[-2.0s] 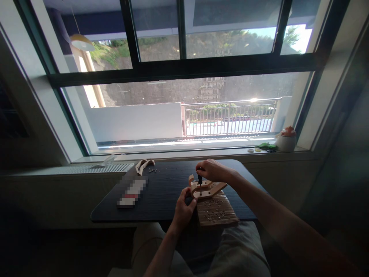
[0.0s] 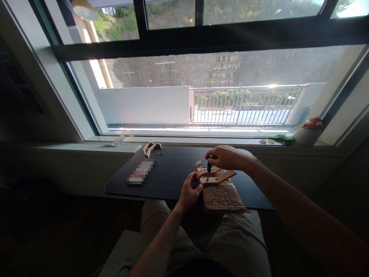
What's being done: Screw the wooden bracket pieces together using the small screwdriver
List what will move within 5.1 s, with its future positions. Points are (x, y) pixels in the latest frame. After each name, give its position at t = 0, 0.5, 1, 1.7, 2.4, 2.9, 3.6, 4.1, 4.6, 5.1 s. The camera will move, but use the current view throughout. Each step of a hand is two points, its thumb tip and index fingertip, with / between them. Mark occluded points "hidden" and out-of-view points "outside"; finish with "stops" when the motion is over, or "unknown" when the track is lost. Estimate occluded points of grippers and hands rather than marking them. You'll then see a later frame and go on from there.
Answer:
small black-handled screwdriver: (209, 167) (210, 165) (209, 167) (208, 169) (207, 163) (208, 161) (207, 161) (207, 160) (207, 165) (210, 166)
right hand: (208, 159)/(206, 159) (207, 158)/(210, 160) (207, 161)/(209, 162) (204, 165)/(206, 166) (203, 164)/(208, 167) (204, 165)/(204, 166) unknown

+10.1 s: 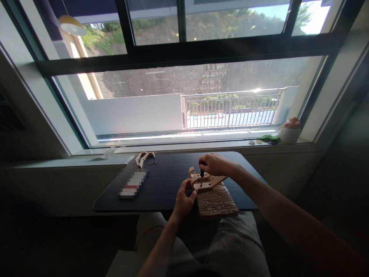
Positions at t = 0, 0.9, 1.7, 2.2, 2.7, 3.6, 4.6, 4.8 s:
small black-handled screwdriver: (202, 172) (202, 173) (201, 173) (215, 173) (226, 178) (223, 177) (202, 172) (199, 172)
right hand: (200, 166)/(200, 168) (199, 167)/(201, 168) (198, 167)/(199, 167) (217, 167)/(216, 167) (231, 177)/(232, 176) (230, 173)/(229, 174) (202, 166)/(202, 167) (196, 166)/(198, 167)

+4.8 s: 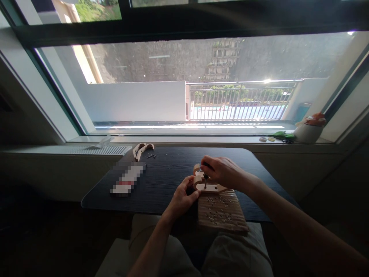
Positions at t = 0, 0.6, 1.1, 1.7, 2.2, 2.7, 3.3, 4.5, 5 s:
right hand: (203, 167)/(204, 168) (204, 167)/(206, 168) (205, 166)/(209, 167) (207, 167)/(210, 168) (209, 169)/(208, 168) (208, 167)/(212, 169) (210, 169)/(211, 170) (210, 167)/(209, 165) (210, 165)/(207, 167)

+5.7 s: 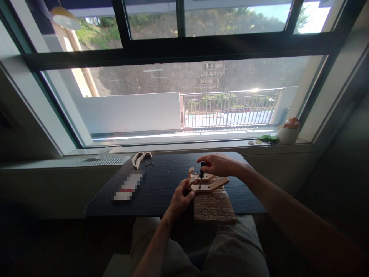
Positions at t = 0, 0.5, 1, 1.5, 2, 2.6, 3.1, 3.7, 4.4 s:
right hand: (202, 169)/(197, 163) (201, 167)/(200, 170) (202, 172)/(198, 164) (204, 168)/(199, 166) (203, 168)/(199, 166) (202, 166)/(199, 166) (200, 165)/(200, 164) (202, 169)/(198, 167) (198, 166)/(199, 168)

